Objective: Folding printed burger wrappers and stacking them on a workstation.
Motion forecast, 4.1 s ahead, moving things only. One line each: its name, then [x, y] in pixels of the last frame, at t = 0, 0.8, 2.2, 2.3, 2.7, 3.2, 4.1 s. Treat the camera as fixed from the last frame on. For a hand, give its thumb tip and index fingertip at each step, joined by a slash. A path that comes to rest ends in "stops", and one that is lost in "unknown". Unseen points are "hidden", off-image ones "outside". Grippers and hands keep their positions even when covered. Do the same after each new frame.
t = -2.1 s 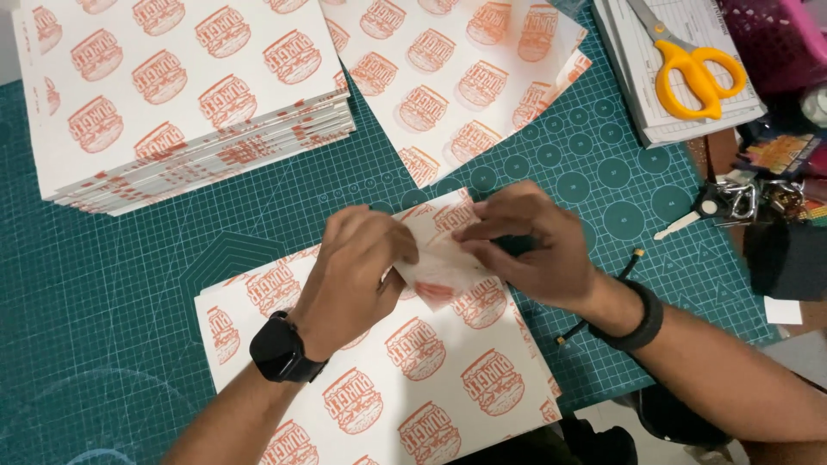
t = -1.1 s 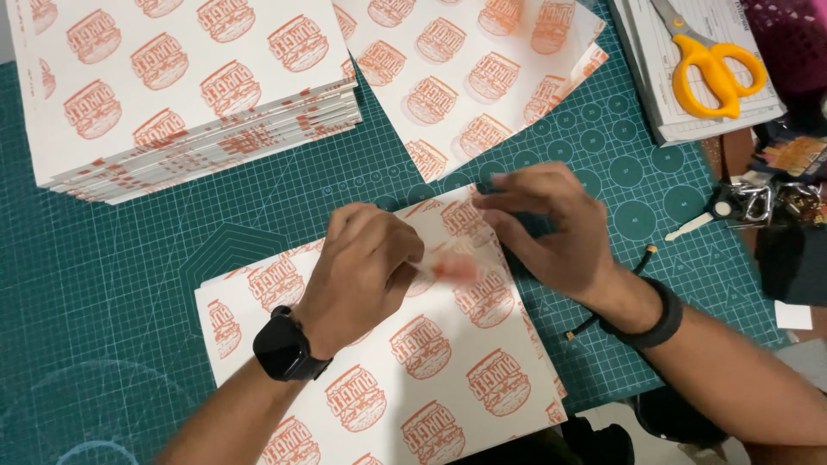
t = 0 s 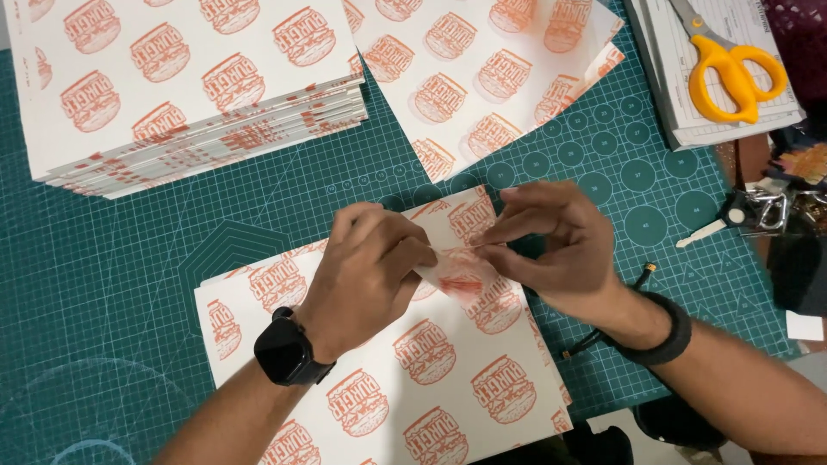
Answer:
right hand: [479, 250]/[497, 195] [489, 222]/[485, 210] [485, 227]/[483, 207] [486, 218]/[486, 190] [489, 232]/[492, 214] [477, 231]/[481, 219] [475, 237]/[478, 222]

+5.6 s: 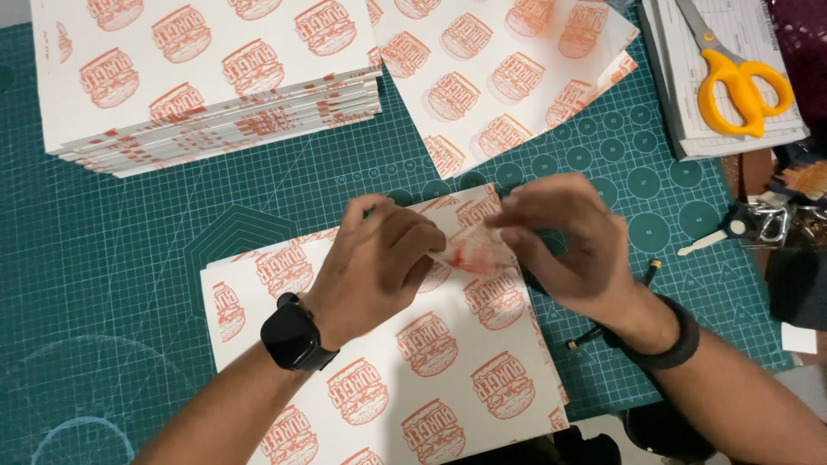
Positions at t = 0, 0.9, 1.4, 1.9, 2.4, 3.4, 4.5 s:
right hand: [501, 231]/[500, 212] [489, 222]/[487, 205] [492, 219]/[490, 197] [495, 230]/[493, 212] [484, 239]/[484, 223] [493, 223]/[490, 191] [497, 233]/[500, 214]

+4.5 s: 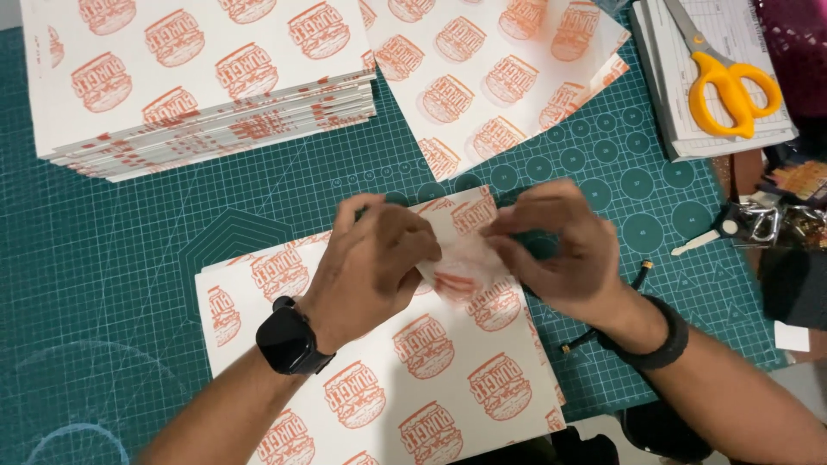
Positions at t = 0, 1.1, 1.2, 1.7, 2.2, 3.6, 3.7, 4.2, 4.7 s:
right hand: [491, 233]/[494, 215] [490, 227]/[481, 214] [489, 237]/[483, 226] [493, 218]/[486, 207] [491, 218]/[489, 197] [495, 232]/[496, 208] [491, 223]/[490, 197] stops

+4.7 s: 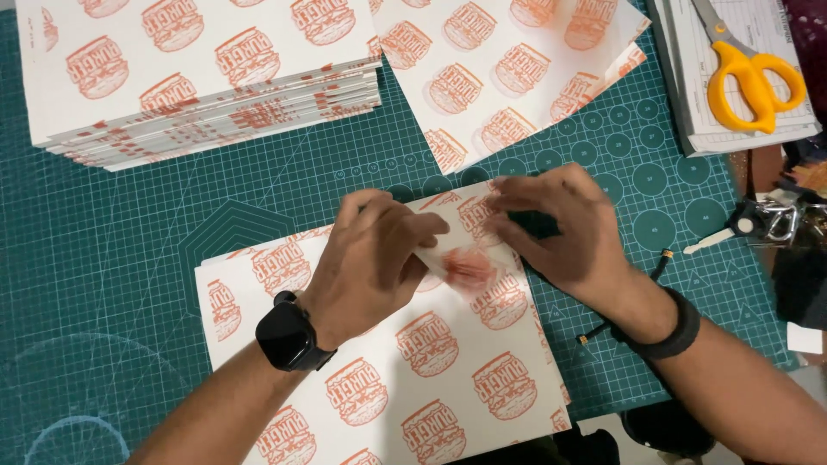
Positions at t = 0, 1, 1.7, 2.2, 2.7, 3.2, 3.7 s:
sheaf of printed burger wrappers: [390, 337] [390, 337] [388, 337] [389, 337] [385, 341] [367, 358] [365, 370]
left hand: [419, 247]/[438, 247] [415, 245]/[433, 250] [413, 246]/[432, 253] [412, 243]/[434, 249] [430, 247]/[443, 224] [425, 247]/[432, 244] [413, 276]/[413, 269]
right hand: [494, 215]/[498, 186] [497, 218]/[498, 192] [493, 220]/[489, 203] [491, 231]/[485, 223] [481, 262]/[489, 216] [487, 265]/[512, 194] [482, 273]/[470, 271]

